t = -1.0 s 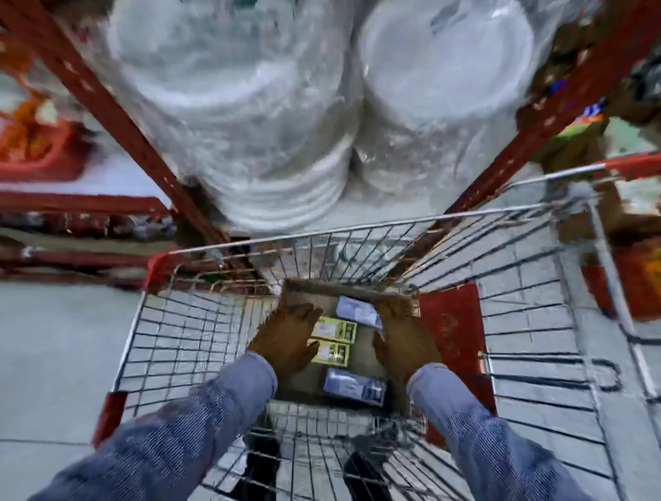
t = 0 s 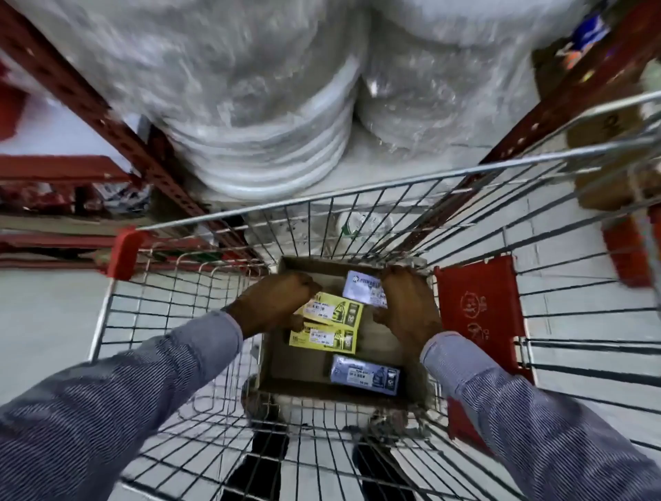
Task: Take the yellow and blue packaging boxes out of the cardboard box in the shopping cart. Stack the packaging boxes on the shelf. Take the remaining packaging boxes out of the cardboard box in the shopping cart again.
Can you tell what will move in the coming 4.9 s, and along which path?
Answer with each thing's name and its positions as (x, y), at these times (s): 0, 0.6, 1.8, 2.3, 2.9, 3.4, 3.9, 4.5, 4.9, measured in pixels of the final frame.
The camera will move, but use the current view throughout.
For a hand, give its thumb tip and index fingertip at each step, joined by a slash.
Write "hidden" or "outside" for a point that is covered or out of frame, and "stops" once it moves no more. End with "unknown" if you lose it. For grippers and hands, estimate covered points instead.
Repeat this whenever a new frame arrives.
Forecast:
yellow packaging box: (323, 338) (323, 338) (323, 338) (323, 338) (323, 338) (323, 338) (334, 338) (325, 298) (170, 90)
blue packaging box: (365, 375) (365, 375) (365, 375) (365, 375) (365, 375) (365, 375) (351, 370) (369, 342) (426, 198)

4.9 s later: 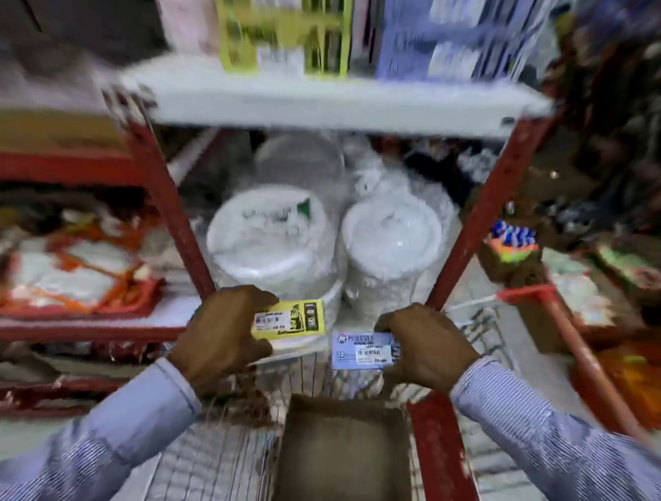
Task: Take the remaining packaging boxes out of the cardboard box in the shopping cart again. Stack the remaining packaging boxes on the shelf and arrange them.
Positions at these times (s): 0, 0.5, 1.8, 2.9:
yellow packaging box: (287, 320) outside outside outside
blue packaging box: (364, 350) outside outside outside
left hand: (269, 351)/(277, 313) (165, 12)/outside outside outside
right hand: (383, 380)/(387, 342) (482, 73)/outside outside outside

